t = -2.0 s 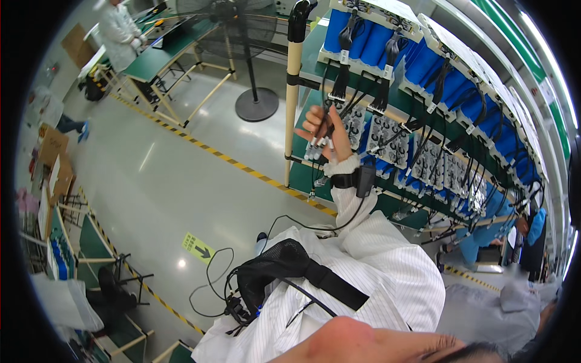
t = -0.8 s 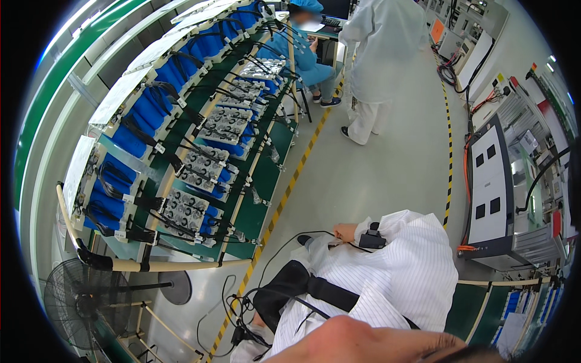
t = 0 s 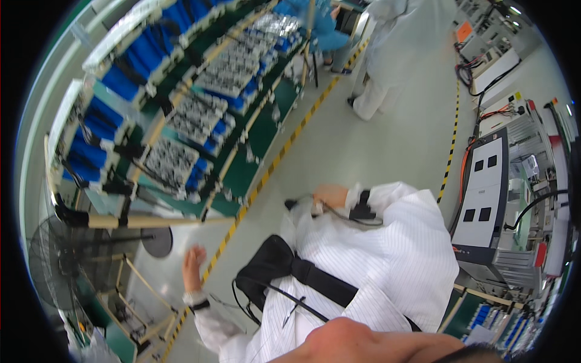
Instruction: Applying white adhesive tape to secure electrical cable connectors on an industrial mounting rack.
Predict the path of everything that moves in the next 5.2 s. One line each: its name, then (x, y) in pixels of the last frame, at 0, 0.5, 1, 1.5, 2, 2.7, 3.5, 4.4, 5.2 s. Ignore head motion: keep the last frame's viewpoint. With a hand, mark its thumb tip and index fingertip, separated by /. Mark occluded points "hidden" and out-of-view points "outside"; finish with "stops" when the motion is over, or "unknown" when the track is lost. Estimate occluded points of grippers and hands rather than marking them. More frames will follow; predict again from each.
left hand: (193, 251)/(198, 246) (249, 202)/(255, 196) (240, 199)/(231, 188) (223, 222)/(223, 222) (190, 241)/(193, 236) (204, 244)/(197, 241) (194, 247)/(188, 248) (195, 247)/(188, 237) (171, 262)/(176, 234)
right hand: (323, 203)/(318, 202) (320, 175)/(316, 171) (229, 187)/(228, 177) (217, 208)/(222, 212) (212, 221)/(217, 218) (213, 227)/(220, 235) (208, 234)/(210, 231) (212, 253)/(211, 248) (207, 267)/(209, 265)

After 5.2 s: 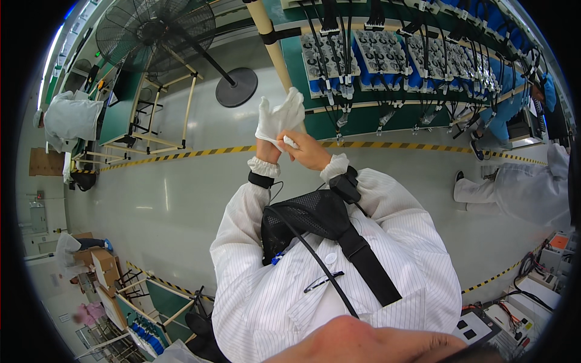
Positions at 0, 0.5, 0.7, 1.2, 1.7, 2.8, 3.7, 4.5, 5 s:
left hand: (261, 107)/(290, 97) (248, 113)/(259, 95) (243, 113)/(253, 95) (264, 109)/(280, 102) (283, 122)/(289, 124) (295, 125)/(296, 123) (297, 126)/(295, 135) (302, 130)/(298, 128) (312, 142)/(306, 142)
right hand: (280, 145)/(280, 145) (273, 161)/(275, 165) (276, 145)/(277, 147) (302, 121)/(287, 129) (322, 117)/(311, 125) (314, 129)/(308, 132) (302, 142)/(305, 137) (308, 122)/(302, 126) (305, 115)/(298, 108)

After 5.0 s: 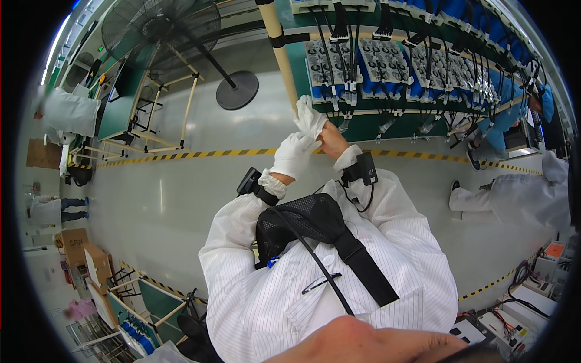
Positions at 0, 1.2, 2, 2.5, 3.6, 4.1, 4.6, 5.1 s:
roll of white translucent tape: hidden (538, 80) (538, 80) (538, 80) hidden (515, 113) (411, 175) (353, 145)
left hand: (316, 145)/(310, 145) (389, 177)/(382, 182) (452, 161)/(448, 164) (358, 95)/(351, 103) (527, 203)/(517, 190) (521, 182)/(504, 144) (431, 171)/(410, 150) (370, 137)/(343, 126)
right hand: (311, 118)/(303, 111) (378, 143)/(380, 132) (487, 141)/(486, 156) (554, 109)/(554, 106) unknown

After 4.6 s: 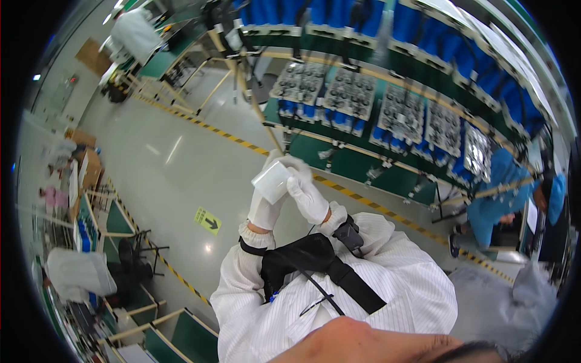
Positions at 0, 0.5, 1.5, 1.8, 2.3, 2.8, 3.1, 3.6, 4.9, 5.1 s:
roll of white translucent tape: (272, 182) (240, 141) (218, 114) (222, 107) (250, 85) (265, 73) (254, 75) (256, 54) (266, 90) (264, 87)
black cable bundle with connectors and white labels: (238, 50) (238, 50) (238, 50) (238, 50) (238, 50) (238, 50) (238, 50) (252, 31) (235, 47) (234, 47)
left hand: (271, 177)/(275, 157) (234, 132)/(224, 120) (211, 95)/(204, 83) (226, 93)/(222, 81) (254, 82)/(249, 70) (253, 69)/(252, 64) (238, 64)/(235, 61) (231, 49)/(236, 50) (233, 62)/(225, 62) (234, 61)/(227, 56)
right hand: (289, 180)/(279, 169) (259, 130)/(255, 124) (227, 100)/(227, 108) (234, 99)/(240, 101) (268, 66)/(269, 67) (267, 60)/(264, 51) (251, 56)/(253, 53) (250, 47)/(250, 43) (248, 58)/(252, 61) (244, 52)/(246, 59)

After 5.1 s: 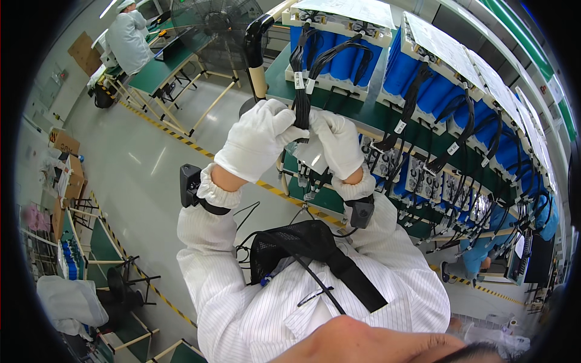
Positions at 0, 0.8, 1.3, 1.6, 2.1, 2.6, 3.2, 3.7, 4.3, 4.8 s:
roll of white translucent tape: (313, 154) (301, 159) (299, 167) (253, 139) (276, 157) (292, 156) (277, 106) (312, 117) (306, 133) (265, 116)
black cable bundle with connectors and white labels: (302, 111) (293, 112) (285, 116) (291, 103) (294, 116) (299, 111) (296, 105) (292, 112) (299, 93) (296, 118)
left hand: (299, 131)/(290, 123) (270, 155)/(276, 137) (285, 170)/(282, 154) (269, 132)/(238, 124) (275, 161)/(273, 135) (286, 156)/(280, 152) (295, 146)/(298, 128) (265, 122)/(278, 109) (297, 146)/(289, 117) (268, 132)/(291, 126)
right hand: (311, 118)/(307, 125) (289, 122)/(293, 129) (283, 121)/(280, 121) (281, 119)/(277, 116) (291, 126)/(289, 122) (297, 129)/(300, 122) (290, 122)/(287, 89) (302, 124)/(312, 97) (281, 153)/(305, 114) (295, 106)/(291, 85)

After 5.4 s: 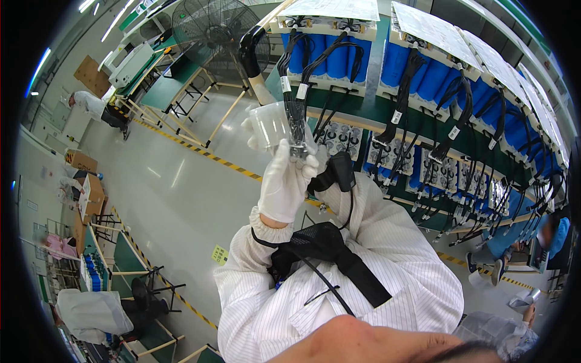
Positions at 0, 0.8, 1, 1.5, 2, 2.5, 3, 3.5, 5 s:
roll of white translucent tape: (271, 126) (326, 128) (294, 130) (270, 131) (336, 118) (334, 133) (348, 172) (385, 180) (403, 188)
black cable bundle with connectors and white labels: (296, 123) (297, 118) (294, 94) (300, 121) (310, 122) (300, 113) (299, 118) (294, 114) (294, 114)
left hand: (280, 144)/(301, 139) (305, 149)/(282, 114) (303, 150)/(285, 117) (281, 146)/(301, 138) (279, 130)/(300, 126) (315, 120)/(316, 109) (288, 104)/(313, 104) (293, 154)/(313, 171) (408, 184)/(407, 152)
right hand: (300, 101)/(277, 93) (307, 148)/(357, 90) (283, 154)/(298, 106) (301, 142)/(285, 104) (334, 123)/(348, 89) (316, 132)/(346, 96) (365, 165)/(352, 129) (418, 171)/(377, 155) (441, 206)/(444, 204)

